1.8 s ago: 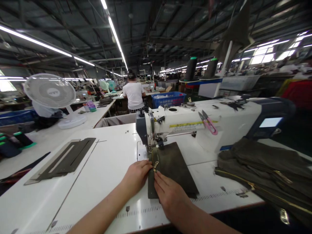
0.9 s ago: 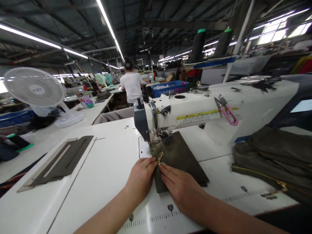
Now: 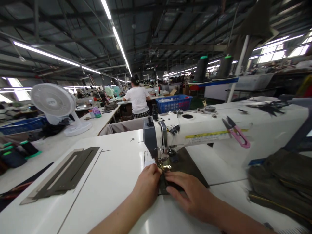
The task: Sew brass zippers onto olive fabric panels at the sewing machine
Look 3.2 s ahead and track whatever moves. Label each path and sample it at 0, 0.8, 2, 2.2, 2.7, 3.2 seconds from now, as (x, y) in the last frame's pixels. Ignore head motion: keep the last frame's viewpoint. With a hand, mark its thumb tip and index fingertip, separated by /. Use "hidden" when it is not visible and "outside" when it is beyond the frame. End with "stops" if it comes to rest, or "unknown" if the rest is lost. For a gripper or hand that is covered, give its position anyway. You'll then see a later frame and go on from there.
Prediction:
olive fabric panel with brass zipper and facing: (181, 168) (183, 170) (178, 158) (180, 165) (181, 160) (180, 160)
left hand: (157, 181)/(163, 177) (157, 187)/(165, 179) (162, 177)/(159, 177) (162, 181)/(162, 182) (162, 174)/(163, 176) (160, 177)/(163, 176)
right hand: (170, 184)/(165, 178) (167, 193)/(162, 178) (168, 172)/(167, 176) (171, 182)/(164, 177) (170, 176)/(163, 171) (169, 176)/(164, 172)

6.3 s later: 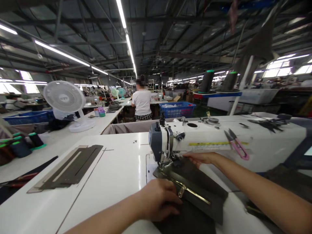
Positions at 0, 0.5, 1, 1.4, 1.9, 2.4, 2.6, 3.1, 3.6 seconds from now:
olive fabric panel with brass zipper and facing: (193, 192) (188, 186) (197, 194) (197, 191) (195, 187) (192, 183) (192, 182) (193, 181) (194, 183)
left hand: (183, 220)/(186, 211) (212, 229)/(222, 219) (169, 189)/(172, 190) (161, 178)/(165, 177) (162, 176)/(165, 177) (160, 173)/(163, 176) (160, 172)/(163, 175) (158, 171)/(163, 174) (160, 174)/(163, 177)

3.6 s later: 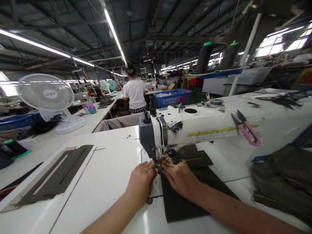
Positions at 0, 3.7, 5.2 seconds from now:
olive fabric panel with brass zipper: hidden outside (210, 229)

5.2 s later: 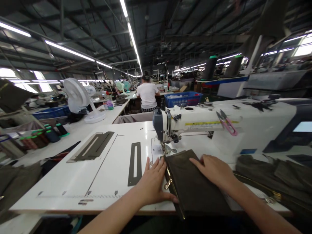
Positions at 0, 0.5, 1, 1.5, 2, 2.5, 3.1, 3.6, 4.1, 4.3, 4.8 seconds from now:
slotted olive facing strip: (135, 163) (135, 163) (135, 163) (135, 163) (140, 172) (146, 191) (169, 187) (170, 188) (162, 189) (158, 185) (167, 189)
right hand: (191, 157)/(201, 164) (196, 155)/(200, 158) (198, 162)/(198, 161) (176, 170)/(170, 158) (175, 174)/(167, 161) (172, 172)/(167, 158) (176, 175)/(169, 162) (177, 172)/(169, 160) (172, 168)/(167, 156) (173, 167)/(168, 155) (176, 173)/(169, 160)

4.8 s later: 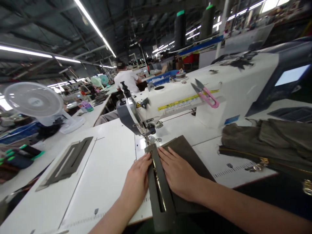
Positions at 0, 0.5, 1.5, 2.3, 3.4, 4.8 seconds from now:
olive fabric panel with brass zipper: (183, 172) (177, 162) (176, 159) (171, 153) (173, 154) (165, 141)
slotted olive facing strip: (158, 185) (159, 170) (160, 169) (157, 161) (153, 155) (150, 143)
left hand: (146, 170)/(155, 161) (148, 159)/(153, 152) (147, 155)/(152, 149) (146, 150)/(152, 148) (148, 162)/(152, 156) (142, 158)/(145, 162)
right hand: (161, 169)/(151, 156) (159, 160)/(151, 148) (158, 157)/(149, 146) (156, 152)/(148, 144) (158, 178)/(152, 179) (152, 143)/(151, 148)

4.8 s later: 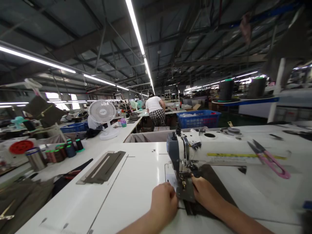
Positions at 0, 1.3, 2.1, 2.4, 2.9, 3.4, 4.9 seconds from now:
olive fabric panel with brass zipper: (207, 189) (212, 190) (212, 192) (211, 189) (208, 181) (206, 180) (204, 177)
slotted olive facing strip: (184, 182) (190, 185) (189, 190) (189, 188) (188, 180) (186, 180) (184, 179)
left hand: (177, 196)/(179, 202) (189, 206)/(190, 208) (183, 206)/(190, 203) (183, 202)/(191, 201) (183, 189)/(188, 188) (180, 188)/(186, 189) (181, 183)/(183, 187)
right hand: (190, 183)/(186, 188) (193, 169)/(192, 175) (200, 222)/(188, 214) (199, 216)/(188, 210) (193, 199)/(187, 198) (194, 192)/(187, 184) (190, 183)/(186, 184)

